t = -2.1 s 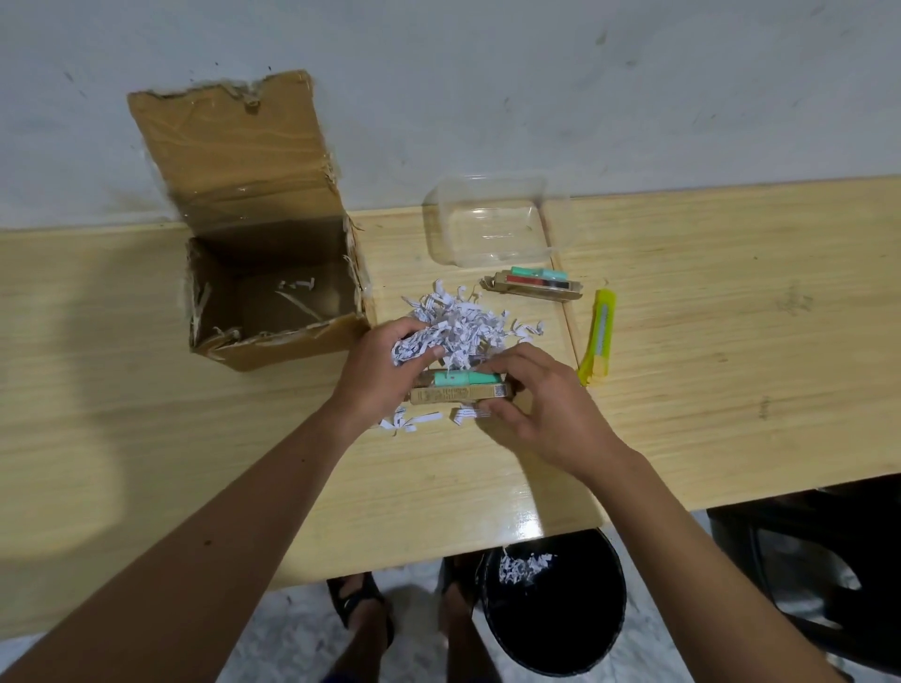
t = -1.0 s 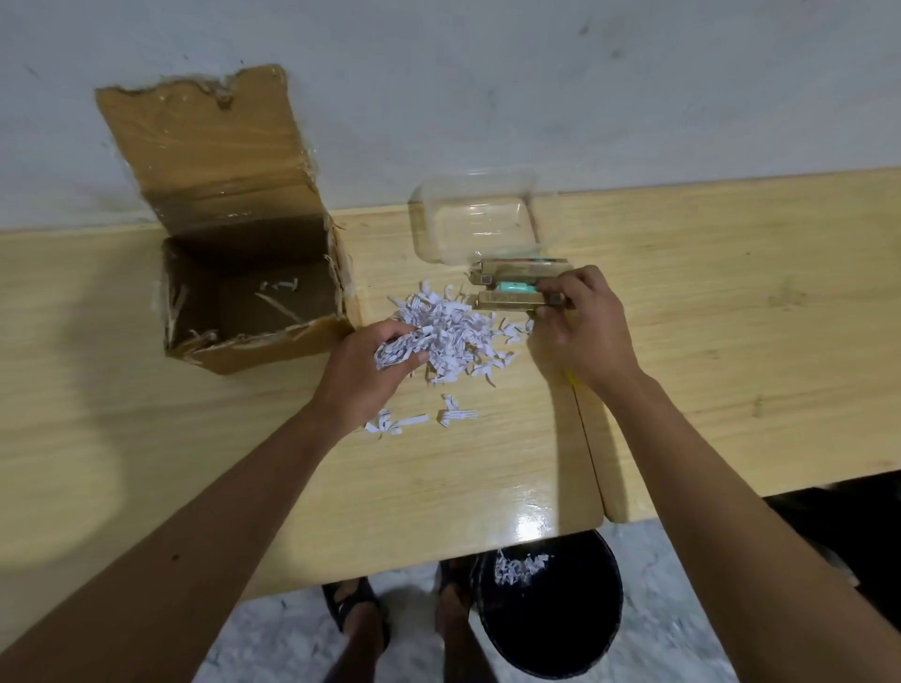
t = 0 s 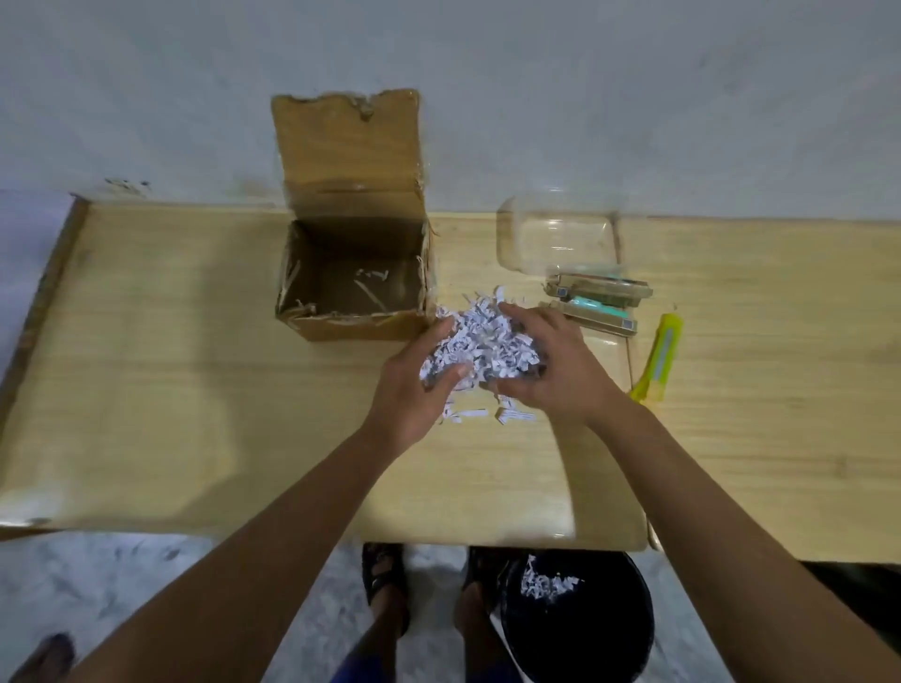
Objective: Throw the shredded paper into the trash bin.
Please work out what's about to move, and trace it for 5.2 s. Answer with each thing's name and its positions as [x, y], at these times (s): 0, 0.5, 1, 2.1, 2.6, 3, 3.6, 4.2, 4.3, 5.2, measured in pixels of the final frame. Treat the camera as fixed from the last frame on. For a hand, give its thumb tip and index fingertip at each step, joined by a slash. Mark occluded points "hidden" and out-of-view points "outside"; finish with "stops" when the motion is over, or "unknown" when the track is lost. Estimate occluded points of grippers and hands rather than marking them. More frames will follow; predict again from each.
pile of white shredded paper: [481, 345] [485, 350] [580, 383] [583, 599] [552, 587] stops
small bunch of white paper scraps: hidden hidden hidden hidden hidden [463, 335] [463, 335] [522, 353] [522, 350] [471, 338]
left hand: [467, 367]/[454, 321] [462, 370]/[462, 333] [574, 433]/[596, 402] outside outside/[701, 675] [614, 532]/[628, 494] [390, 409]/[401, 365] [409, 394]/[414, 355] stops
right hand: [489, 385]/[504, 306] [490, 386]/[486, 356] [597, 447]/[611, 421] outside outside [666, 587]/[698, 558] [428, 446]/[450, 396] [506, 378]/[516, 343] [496, 377]/[520, 331] [458, 357]/[462, 321]

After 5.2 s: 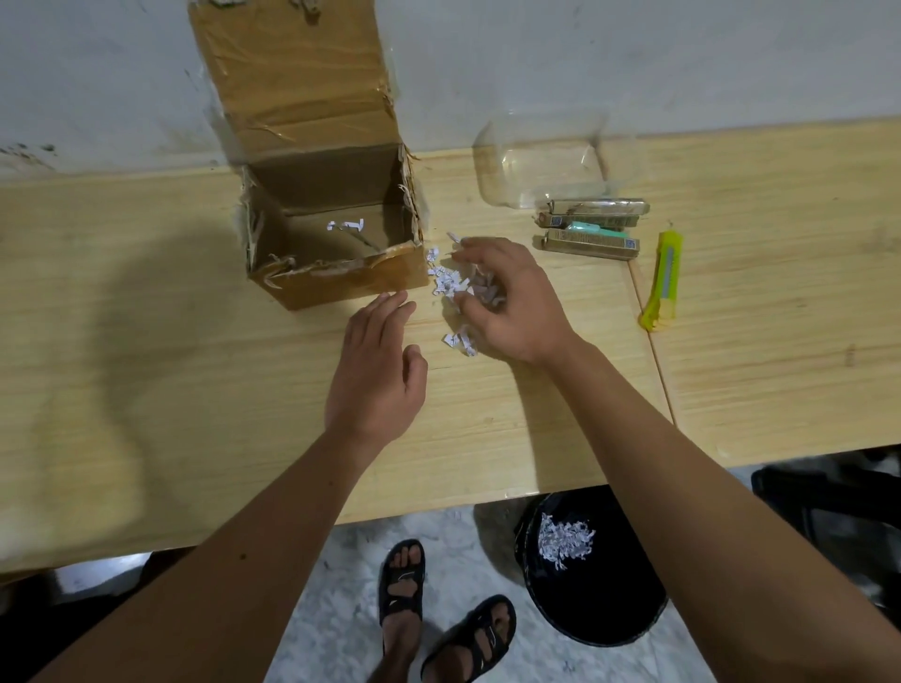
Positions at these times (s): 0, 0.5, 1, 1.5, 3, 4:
small bunch of white paper scraps: [465, 284] [473, 311] [473, 326] [493, 327] [475, 328] [723, 549]
left hand: [408, 348]/[407, 308] [408, 346]/[406, 306] [408, 345]/[406, 306] [407, 346]/[407, 306] [404, 346]/[406, 307] [720, 449]/[733, 397]
right hand: [459, 299]/[458, 259] [454, 333]/[457, 292] [464, 353]/[461, 313] [486, 368]/[488, 282] [475, 344]/[477, 342] [714, 556]/[722, 554]

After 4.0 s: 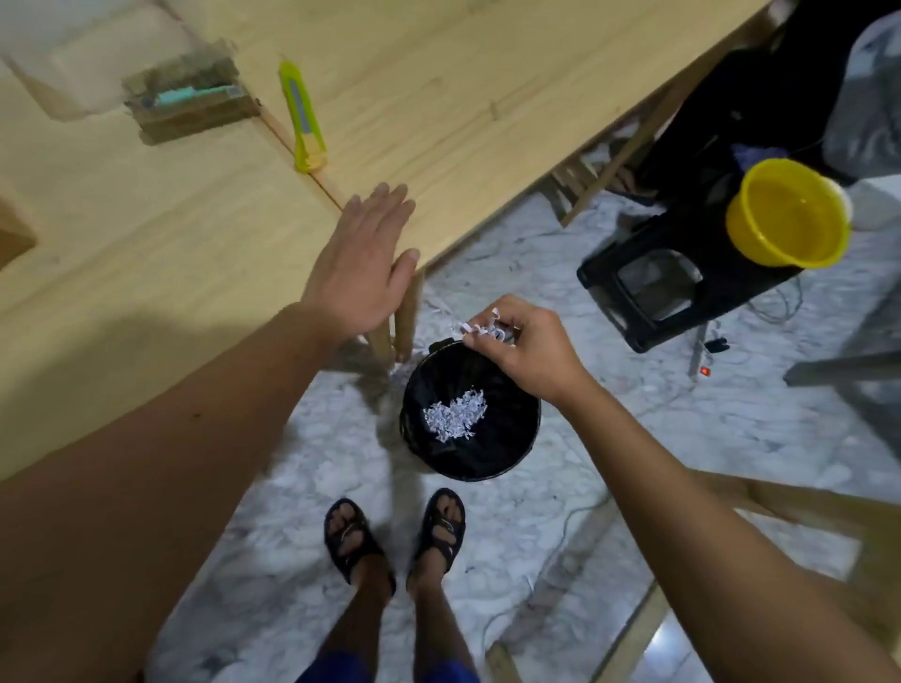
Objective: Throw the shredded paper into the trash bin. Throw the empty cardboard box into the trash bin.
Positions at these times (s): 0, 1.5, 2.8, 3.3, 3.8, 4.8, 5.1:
brown cardboard box: [11, 232] [11, 232] [11, 232] [70, 214] [101, 237] [334, 111] [513, 248]
left hand: [413, 246]/[406, 195] [387, 222]/[375, 171] [43, 236]/[19, 170] outside outside outside [499, 191]/[442, 135]
right hand: [469, 339]/[472, 333] [499, 372]/[506, 353] [249, 280]/[263, 265] outside outside outside [609, 193]/[642, 169]

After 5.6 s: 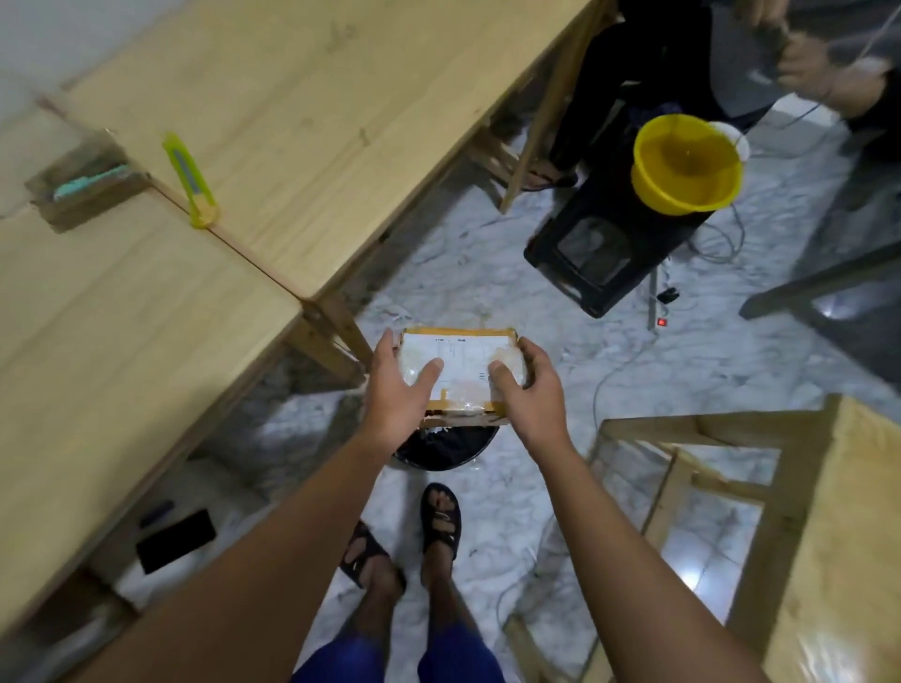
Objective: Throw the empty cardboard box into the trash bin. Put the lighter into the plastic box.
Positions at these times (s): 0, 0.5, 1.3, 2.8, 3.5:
teal lighter in cardboard pack: [93, 194] [93, 194] [93, 194] [63, 197] [8, 177]
teal and red lighter in cardboard pack: [79, 166] [79, 166] [79, 166] [52, 171] outside
brown cardboard box: [458, 373] [427, 407] stops
left hand: [437, 358]/[391, 327] [398, 346]/[355, 309] [25, 294]/outside [29, 298]/outside [22, 295]/outside
right hand: [496, 364]/[518, 340] [478, 359]/[498, 330] [109, 244]/[108, 184] [68, 217]/[37, 156] [11, 177]/outside

